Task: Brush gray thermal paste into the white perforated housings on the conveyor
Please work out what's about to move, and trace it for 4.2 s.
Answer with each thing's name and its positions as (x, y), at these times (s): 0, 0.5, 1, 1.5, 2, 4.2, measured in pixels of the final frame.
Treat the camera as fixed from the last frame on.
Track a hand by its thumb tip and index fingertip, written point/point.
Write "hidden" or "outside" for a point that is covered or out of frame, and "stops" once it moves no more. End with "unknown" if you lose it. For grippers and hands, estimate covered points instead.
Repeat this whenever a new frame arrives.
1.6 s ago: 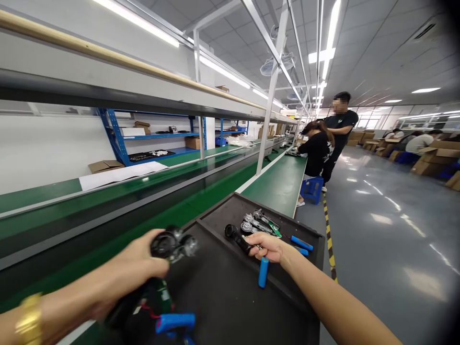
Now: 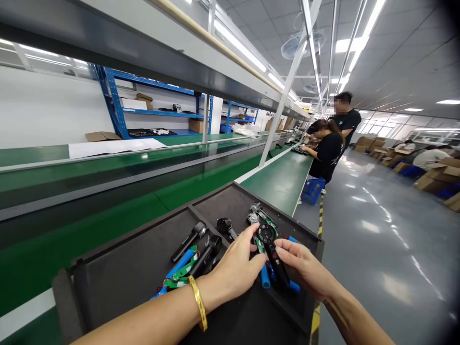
black fan housing with blue battery: (273, 253) (267, 253) (257, 245) (237, 223) (249, 234) (249, 234)
black fan housing with blue battery: (259, 217) (259, 217) (259, 217) (280, 215) (292, 226) (263, 230)
left hand: (264, 256)/(261, 224) (265, 251)/(263, 228) (254, 236)/(251, 219) (240, 214)/(237, 209) (245, 226)/(247, 211) unknown
right hand: (277, 249)/(267, 249) (272, 253)/(262, 256) (267, 236)/(262, 240) (245, 220)/(252, 212) (267, 216)/(262, 220) (268, 221)/(270, 213)

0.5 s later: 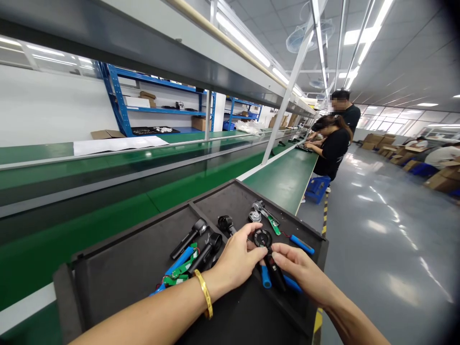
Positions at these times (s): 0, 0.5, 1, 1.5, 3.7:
black fan housing with blue battery: (268, 252) (258, 244) (239, 221) (250, 232) (250, 232)
black fan housing with blue battery: (264, 216) (264, 216) (283, 213) (295, 226) (264, 228)
left hand: (266, 251)/(264, 227) (255, 234)/(252, 217) (241, 212)/(238, 207) (246, 224)/(248, 210) unknown
right hand: (273, 253)/(263, 256) (269, 235)/(263, 239) (246, 218)/(254, 210) (269, 215)/(264, 218) (270, 219)/(272, 212)

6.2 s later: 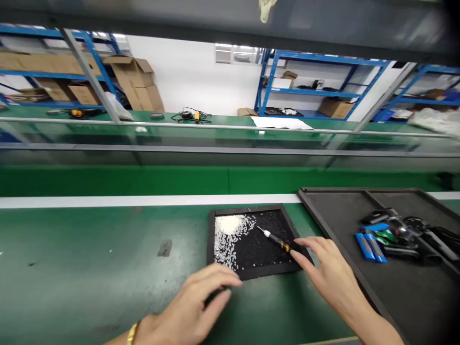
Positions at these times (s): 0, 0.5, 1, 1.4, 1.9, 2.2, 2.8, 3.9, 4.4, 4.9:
black precision screwdriver with white ends: (279, 242) (277, 238) (261, 270) (260, 269) (266, 248) (274, 234) (261, 237) (253, 232) (256, 229) (269, 235)
left hand: (229, 294)/(243, 287) (195, 255)/(204, 254) (196, 273)/(204, 263) (219, 268)/(226, 256) (230, 243)/(231, 247) (234, 238)/(238, 237) (201, 267)/(212, 265) (198, 271)/(209, 273) stops
right hand: (299, 254)/(299, 245) (277, 245)/(282, 244) (268, 283)/(265, 280) (268, 280)/(265, 285) (274, 246)/(272, 243) (284, 229)/(277, 229) (259, 234)/(261, 235) (251, 229)/(253, 227) (256, 221)/(256, 223) (268, 229)/(270, 231)

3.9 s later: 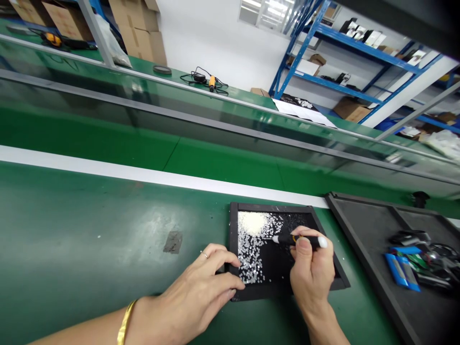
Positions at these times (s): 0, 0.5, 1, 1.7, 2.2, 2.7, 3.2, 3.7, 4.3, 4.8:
black precision screwdriver with white ends: (296, 241) (297, 236) (317, 248) (310, 246) (305, 241) (312, 233) (310, 236) (306, 237) stops
left hand: (229, 288)/(243, 292) (229, 288)/(243, 292) (227, 286)/(243, 292) (228, 284)/(243, 290) (227, 285)/(244, 291) (239, 291)/(255, 284) (286, 243)/(288, 246) (286, 243)/(283, 249) (290, 251)/(289, 244) (286, 247)/(288, 247)
right hand: (302, 239)/(300, 235) (309, 230)/(301, 230) (328, 244)/(321, 244) (321, 239)/(313, 239) (320, 231)/(312, 233) (326, 226)/(320, 230) (334, 230)/(321, 232) (340, 232)/(322, 232) (325, 231)/(314, 233) (327, 232)/(316, 234)

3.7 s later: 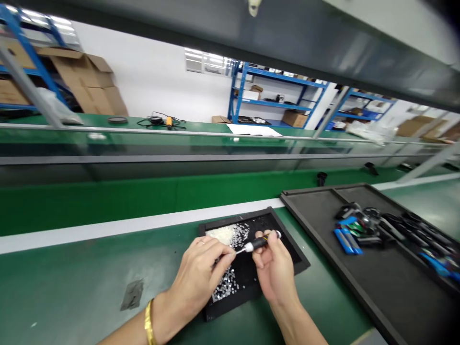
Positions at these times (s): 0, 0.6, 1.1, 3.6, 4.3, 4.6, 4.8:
black precision screwdriver with white ends: (259, 242) (258, 244) (259, 244) hidden (221, 267) (210, 273) (203, 274)
black round-headed fan housing: hidden hidden hidden (186, 201) (176, 296) stops
left hand: (233, 255)/(234, 261) (239, 261)/(238, 255) (235, 258)/(238, 258) (190, 204)/(193, 205) (166, 311)/(177, 289) stops

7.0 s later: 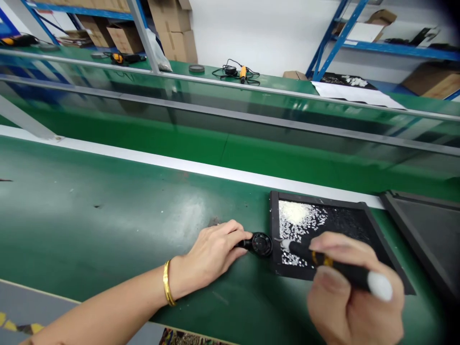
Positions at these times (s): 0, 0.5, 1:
black precision screwdriver with white ends: (334, 266) (372, 256) (389, 257)
black round-headed fan housing: (254, 243) (254, 245) (239, 204)
left hand: (243, 250)/(252, 240) (244, 249)/(251, 239) (236, 211)/(238, 201)
right hand: (316, 263)/(321, 257) (387, 252)/(374, 250) (399, 253)/(393, 253)

